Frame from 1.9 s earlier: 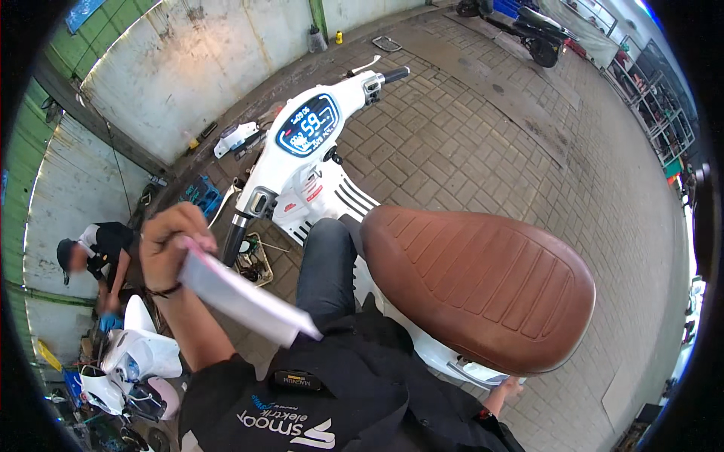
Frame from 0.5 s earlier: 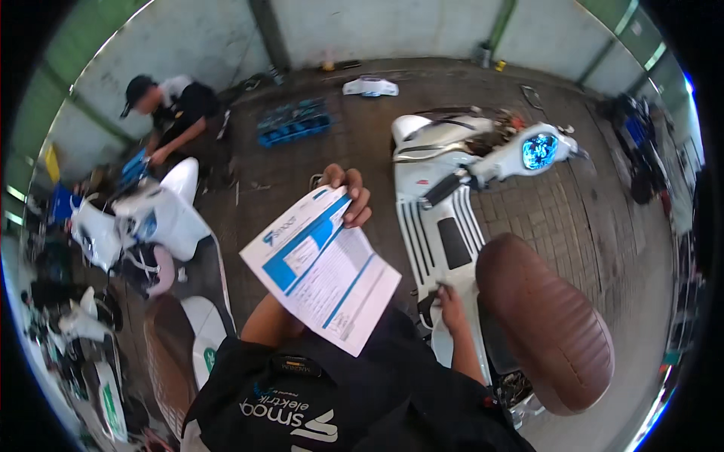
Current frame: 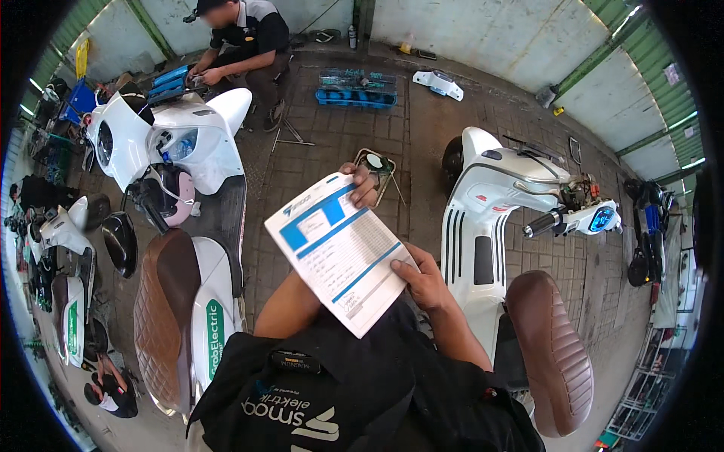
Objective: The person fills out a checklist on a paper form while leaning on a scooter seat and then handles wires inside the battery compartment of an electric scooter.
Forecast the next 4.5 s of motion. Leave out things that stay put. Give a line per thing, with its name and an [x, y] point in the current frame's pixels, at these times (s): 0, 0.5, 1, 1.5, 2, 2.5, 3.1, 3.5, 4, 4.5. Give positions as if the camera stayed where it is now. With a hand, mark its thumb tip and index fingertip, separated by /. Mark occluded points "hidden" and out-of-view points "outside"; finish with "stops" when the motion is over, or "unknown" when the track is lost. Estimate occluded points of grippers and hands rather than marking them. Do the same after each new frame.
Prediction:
white and blue paper checklist form: [342, 253] [377, 231] [370, 234] [362, 235] [360, 230] [362, 228] [368, 227] [374, 233] [401, 245] [465, 289]
red pen: [490, 393] [490, 393] [490, 393] [490, 393] [490, 393] [438, 426] [507, 414] [551, 400] [504, 383] [489, 366]
left hand: [332, 175]/[346, 172] [289, 207]/[347, 202] [340, 200]/[355, 206] [345, 205]/[351, 203] [347, 212]/[349, 204] [341, 197]/[346, 197] [342, 192]/[351, 194] [352, 198]/[362, 199] [385, 209]/[391, 211] [468, 265]/[463, 267]
right hand: [392, 260]/[381, 250] [418, 254]/[415, 245] [408, 262]/[405, 254] [402, 261]/[400, 253] [397, 273]/[396, 261] [467, 416]/[451, 410] [440, 413]/[437, 393] [605, 409]/[589, 400] [576, 371]/[562, 355] [554, 409]/[552, 381]

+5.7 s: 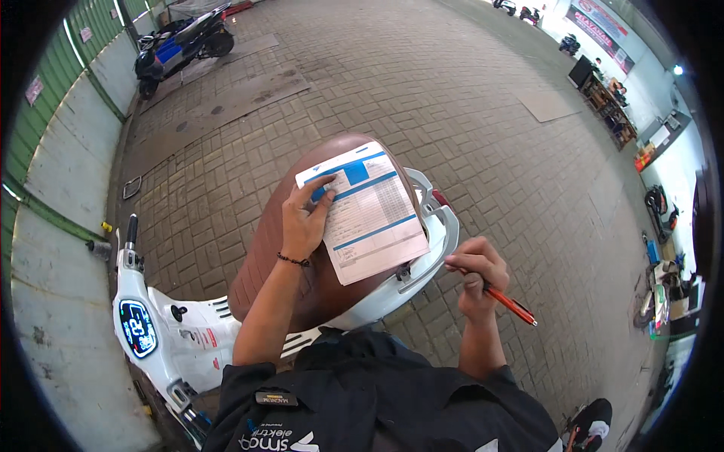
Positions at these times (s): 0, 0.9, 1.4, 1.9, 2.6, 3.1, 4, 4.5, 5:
red pen: [498, 296] [428, 214] [421, 222] [424, 218] [428, 230] [430, 231] stops
left hand: [332, 194]/[330, 181] [345, 227]/[342, 184] [345, 225]/[342, 183] [345, 227]/[339, 179] [347, 233]/[359, 206] stops
right hand: [456, 271]/[453, 260] [359, 193]/[381, 198] [362, 195]/[382, 205] [363, 190]/[380, 200] [367, 197]/[386, 207] [373, 196]/[387, 210] [370, 196]/[387, 208] [372, 196]/[387, 209] [376, 195]/[389, 207]

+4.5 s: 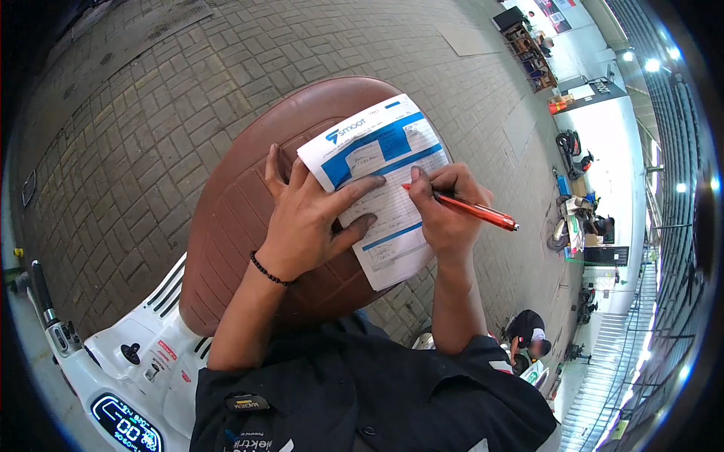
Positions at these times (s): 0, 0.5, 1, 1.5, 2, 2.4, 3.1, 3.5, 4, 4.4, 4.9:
white and blue paper checklist form: [377, 191] [378, 192] [379, 192] [379, 193] [377, 194] [379, 194] [377, 193] [382, 191] [218, 271] [252, 342] [276, 333]
red pen: [460, 208] [464, 207] [473, 212] [470, 209] [461, 195] [463, 195] [456, 195] [523, 199] [443, 170] [411, 183] [412, 175]
left hand: [364, 220]/[378, 186] [365, 219]/[378, 185] [369, 228]/[378, 184] [370, 239]/[372, 170] [369, 236]/[379, 181] [370, 236]/[379, 181] [370, 233]/[379, 179] [359, 216]/[353, 160] [188, 296]/[175, 277] [232, 366]/[210, 350] [244, 361]/[224, 352]
right hand: [410, 175]/[430, 193] [415, 174]/[435, 192] [428, 179]/[444, 183] [416, 171]/[434, 180] [410, 162]/[428, 180] [411, 162]/[429, 181] [404, 164]/[423, 177] [537, 181]/[503, 156] [440, 164]/[442, 159] [405, 173]/[412, 164] [405, 169]/[410, 159]

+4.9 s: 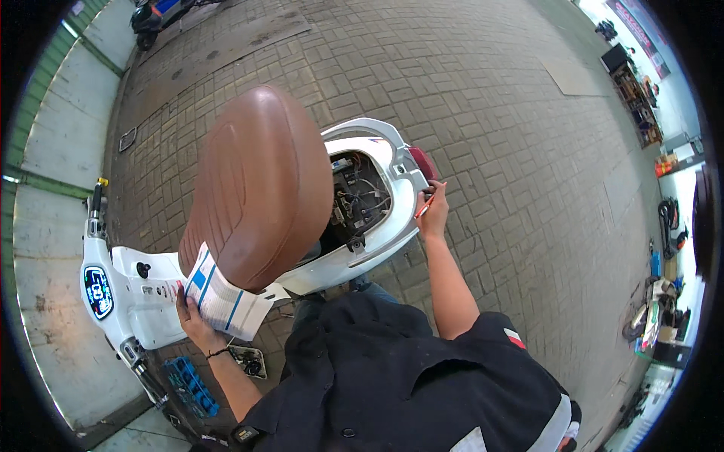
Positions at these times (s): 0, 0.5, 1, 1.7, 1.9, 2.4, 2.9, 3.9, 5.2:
white and blue paper checklist form: [226, 297] [222, 294] [183, 311] [225, 332] [247, 325] [293, 326] [341, 260] [359, 262] [365, 257]
red pen: [429, 201] [441, 182] [435, 163] [420, 183] [414, 191] [412, 173] [372, 196] [368, 184] [372, 183]
white wire connector with cables: [373, 212] hidden hidden hidden hidden hidden [377, 199] [366, 195] [368, 189]
left hand: [187, 298]/[182, 287] [185, 297]/[176, 286] [172, 317]/[162, 301] [212, 333]/[215, 325] [231, 321]/[232, 316] [288, 320]/[282, 318] [381, 216]/[376, 210] [366, 205]/[359, 206] [369, 199]/[366, 201]
right hand: [421, 193]/[430, 183] [432, 183]/[438, 176] [427, 163]/[426, 152] [426, 146]/[428, 137] [434, 165]/[412, 186] [407, 177]/[408, 177] [379, 194]/[376, 193] [372, 193]/[371, 187] [374, 191]/[373, 186]

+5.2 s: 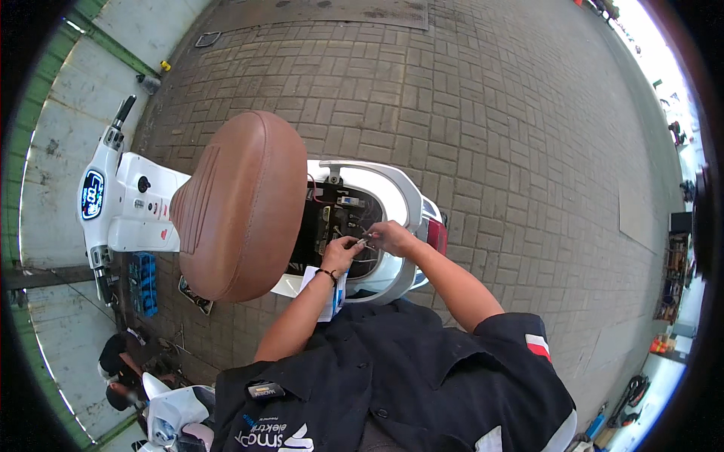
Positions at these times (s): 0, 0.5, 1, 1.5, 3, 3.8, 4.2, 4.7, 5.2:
white and blue paper checklist form: [326, 294] [334, 280] [330, 280] [312, 310] [384, 314] [437, 304] [380, 361] [388, 321] [403, 305]
red pen: [372, 235] [380, 234] [379, 234] hidden hidden [433, 339] [385, 377] [398, 339] [410, 313]
left hand: [362, 246]/[360, 244] [371, 242]/[368, 241] [371, 245]/[367, 239] [308, 300]/[302, 285] [164, 181]/[172, 181] [154, 173]/[160, 175] [158, 172]/[164, 173] [164, 172]/[173, 178] [189, 225]/[195, 226]
right hand: [369, 244]/[372, 238] [376, 244]/[375, 237] [378, 243]/[374, 237] [337, 324]/[320, 291] [386, 304]/[397, 298] [431, 327]/[434, 327] [385, 367]/[382, 370] [396, 325]/[396, 322] [402, 301]/[411, 305]

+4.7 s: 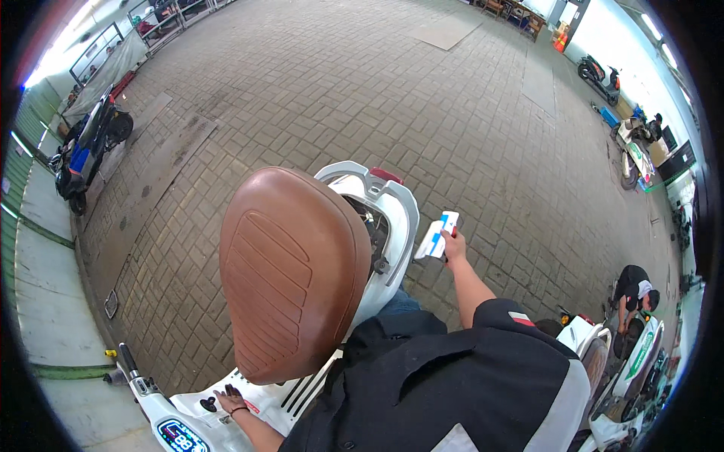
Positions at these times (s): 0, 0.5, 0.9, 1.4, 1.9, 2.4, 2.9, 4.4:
white and blue paper checklist form: [437, 236] [426, 216] [421, 151] [282, 369] [325, 405] [418, 292] [381, 193] [386, 200]
red pen: [455, 233] [435, 213] [464, 188] [332, 368] [351, 375] [379, 263] [394, 193] [402, 198]
left hand: [209, 388]/[220, 386] [274, 391]/[277, 389] [260, 409]/[239, 379] [337, 388]/[295, 355] [321, 413]/[315, 404] [418, 310]/[387, 293] [380, 256]/[369, 258] [300, 250]/[293, 253]
right hand: [442, 230]/[440, 231] [423, 215]/[429, 211] [416, 178]/[415, 158] [328, 390]/[309, 386] [358, 388]/[342, 371] [432, 293]/[416, 290] [392, 194]/[381, 184] [395, 199]/[384, 187]

